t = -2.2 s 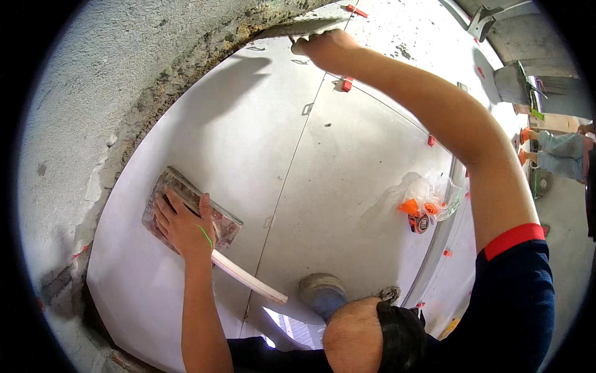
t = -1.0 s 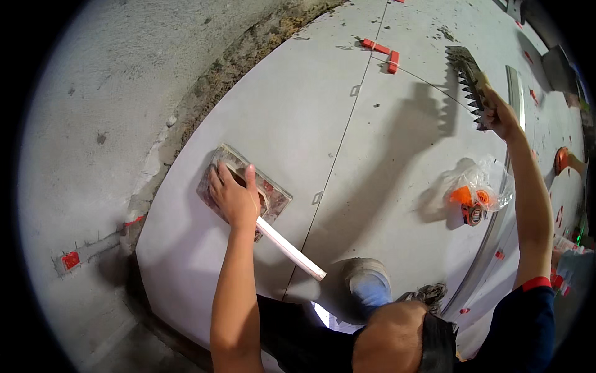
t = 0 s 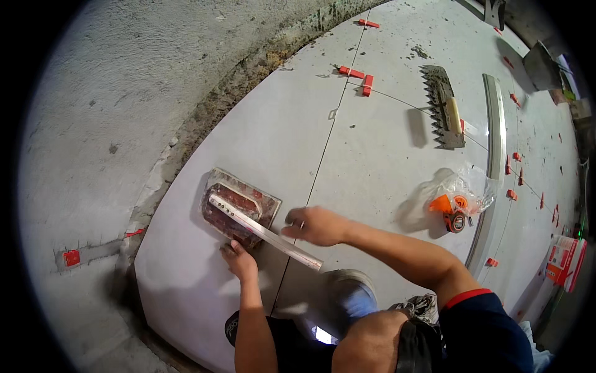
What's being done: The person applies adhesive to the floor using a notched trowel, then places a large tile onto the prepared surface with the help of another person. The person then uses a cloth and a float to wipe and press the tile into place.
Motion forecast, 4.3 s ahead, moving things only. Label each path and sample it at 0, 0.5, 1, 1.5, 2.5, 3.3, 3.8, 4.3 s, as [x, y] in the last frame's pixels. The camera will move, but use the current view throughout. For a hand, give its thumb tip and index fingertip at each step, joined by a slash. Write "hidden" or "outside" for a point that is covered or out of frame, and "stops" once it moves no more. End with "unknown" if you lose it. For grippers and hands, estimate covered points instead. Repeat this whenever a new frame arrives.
notched trowel with wooden handle: [444, 106] [448, 103] [365, 44] [284, 31] [296, 30] [295, 43] [307, 37] [297, 27]
left hand: [233, 240]/[224, 246] [233, 197]/[207, 200] [233, 203]/[207, 203] stops
right hand: [286, 230]/[292, 221] [453, 109]/[457, 118] [385, 62]/[391, 68] [314, 31]/[326, 28] [323, 54]/[323, 54] [326, 61]/[309, 64] [342, 57]/[335, 54] [334, 41]/[326, 42]

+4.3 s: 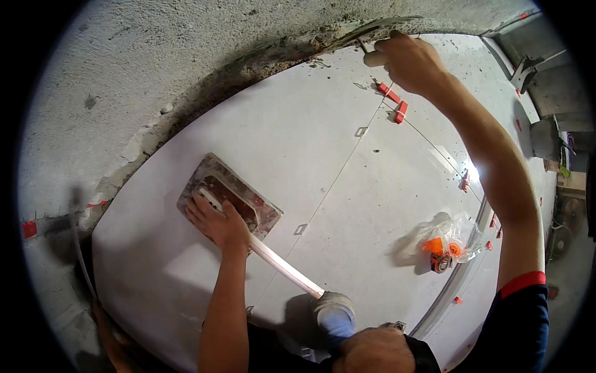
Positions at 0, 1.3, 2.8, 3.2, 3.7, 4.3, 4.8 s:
notched trowel with wooden handle: [371, 30] [386, 113] [362, 38] [385, 64] [369, 43] [369, 49] [337, 58]
right hand: [396, 60]/[385, 58] [406, 142]/[399, 134] [374, 72]/[361, 57] [402, 102]/[391, 84] [388, 79]/[373, 61] [390, 84]/[372, 71] [360, 91]/[339, 82]

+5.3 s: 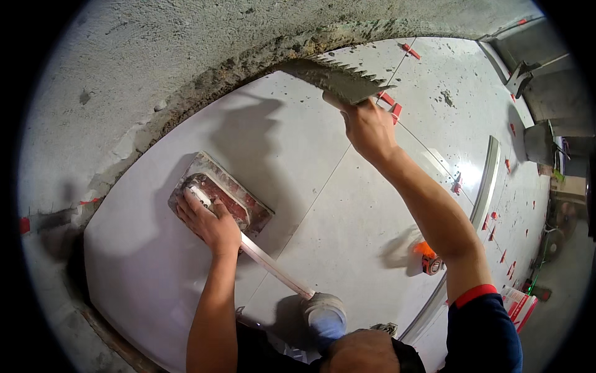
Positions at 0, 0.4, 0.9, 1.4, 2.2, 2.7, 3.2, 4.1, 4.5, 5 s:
notched trowel with wooden handle: [337, 80] [378, 117] [333, 106] [428, 164] [448, 169] stops
red-brown tile beating float with long metal handle: [223, 202] [223, 202] [223, 202] [223, 202] [223, 202] [224, 196] [278, 132] [305, 136] [304, 135] [273, 124]
left hand: [214, 200]/[185, 192] [214, 201]/[185, 192] [216, 199]/[186, 190] [212, 202]/[183, 193] [208, 202]/[177, 196] [217, 243]/[184, 242] unknown
right hand: [348, 113]/[335, 98] [387, 135]/[388, 147] [341, 100]/[347, 117] [444, 170]/[437, 173] [415, 181]/[422, 171] [252, 230]/[265, 224] [315, 166]/[323, 187] [319, 157]/[329, 175] [316, 156]/[327, 173] [305, 168]/[311, 185]

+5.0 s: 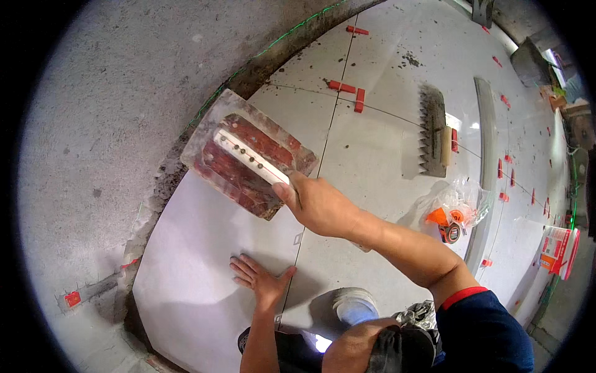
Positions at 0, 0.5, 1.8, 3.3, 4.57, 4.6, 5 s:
red-brown tile beating float with long metal handle: [249, 155] [267, 167] [279, 163] [186, 297] [218, 311] [215, 317] outside
left hand: [294, 270]/[241, 258] [292, 269]/[240, 257] [297, 265]/[249, 252] [275, 352]/[256, 355] [250, 357]/[241, 364] [250, 358]/[241, 364] [266, 354]/[256, 359]
right hand: [278, 186]/[296, 196] [290, 185]/[305, 196] [300, 166]/[313, 165] [199, 317]/[221, 306] [214, 323]/[225, 312] [210, 330]/[221, 321] outside

